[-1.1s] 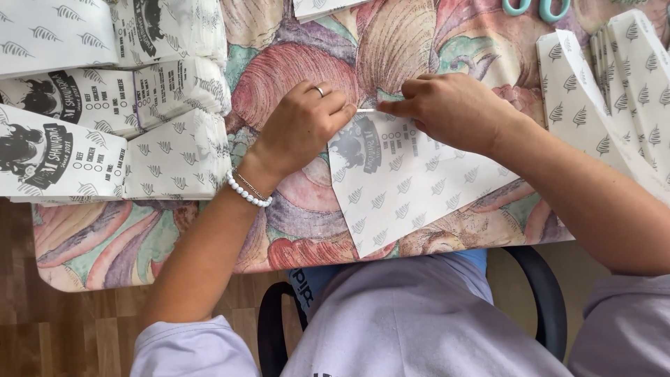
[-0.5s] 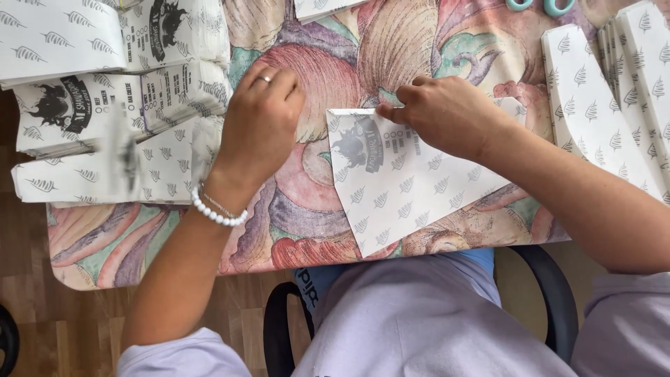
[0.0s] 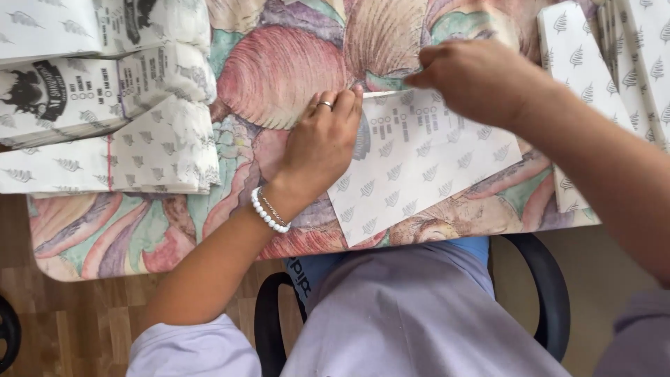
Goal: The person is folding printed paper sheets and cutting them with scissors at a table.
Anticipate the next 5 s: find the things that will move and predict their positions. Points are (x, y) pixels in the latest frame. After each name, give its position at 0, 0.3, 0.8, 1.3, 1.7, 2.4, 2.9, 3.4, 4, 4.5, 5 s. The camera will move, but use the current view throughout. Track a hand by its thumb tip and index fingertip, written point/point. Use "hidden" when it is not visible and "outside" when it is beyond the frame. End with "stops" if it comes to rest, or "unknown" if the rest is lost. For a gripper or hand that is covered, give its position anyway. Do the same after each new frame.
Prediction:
white fern-printed paper sheet: (406, 155) (407, 156) (400, 157) (401, 158) (406, 157) (403, 157) (405, 158) (401, 155) (399, 160) (402, 156) (445, 106)
left hand: (341, 118)/(359, 89) (341, 124)/(358, 92) (339, 126)/(368, 89) (336, 132)/(369, 96) (341, 128)/(378, 93) (353, 136)/(387, 93) (354, 131)/(386, 91) (356, 131)/(380, 93) (350, 130)/(380, 96) (399, 112)/(392, 86) (426, 92)/(417, 75)
right hand: (442, 73)/(403, 85) (464, 86)/(438, 83) (482, 92)/(420, 88) (480, 97)/(413, 89) (469, 105)/(445, 94) (478, 101)/(425, 91) (505, 113)/(470, 100) (423, 106)/(414, 102) (450, 98)/(428, 95) (488, 96)/(466, 96) (541, 68)/outside

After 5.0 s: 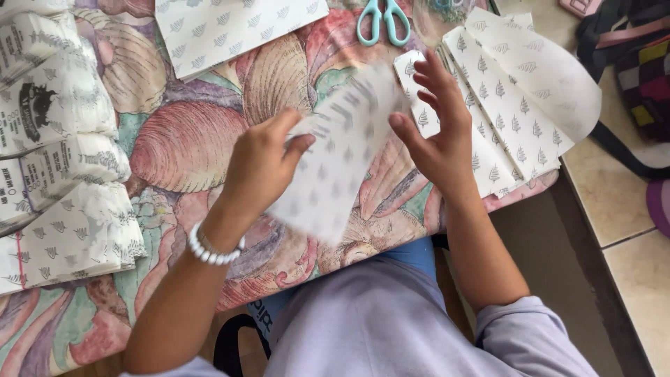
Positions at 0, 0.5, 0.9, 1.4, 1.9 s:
white fern-printed paper sheet: (333, 152) (248, 101) (285, 138) (318, 131) (317, 132)
left hand: (313, 144)/(305, 131) (228, 148)/(223, 128) (169, 185)/(156, 138) (210, 121)/(201, 93) (241, 115)/(239, 96)
right hand: (386, 117)/(424, 59) (338, 120)/(332, 113) (333, 106)/(339, 105) (306, 88)/(312, 89) (316, 66)/(312, 82)

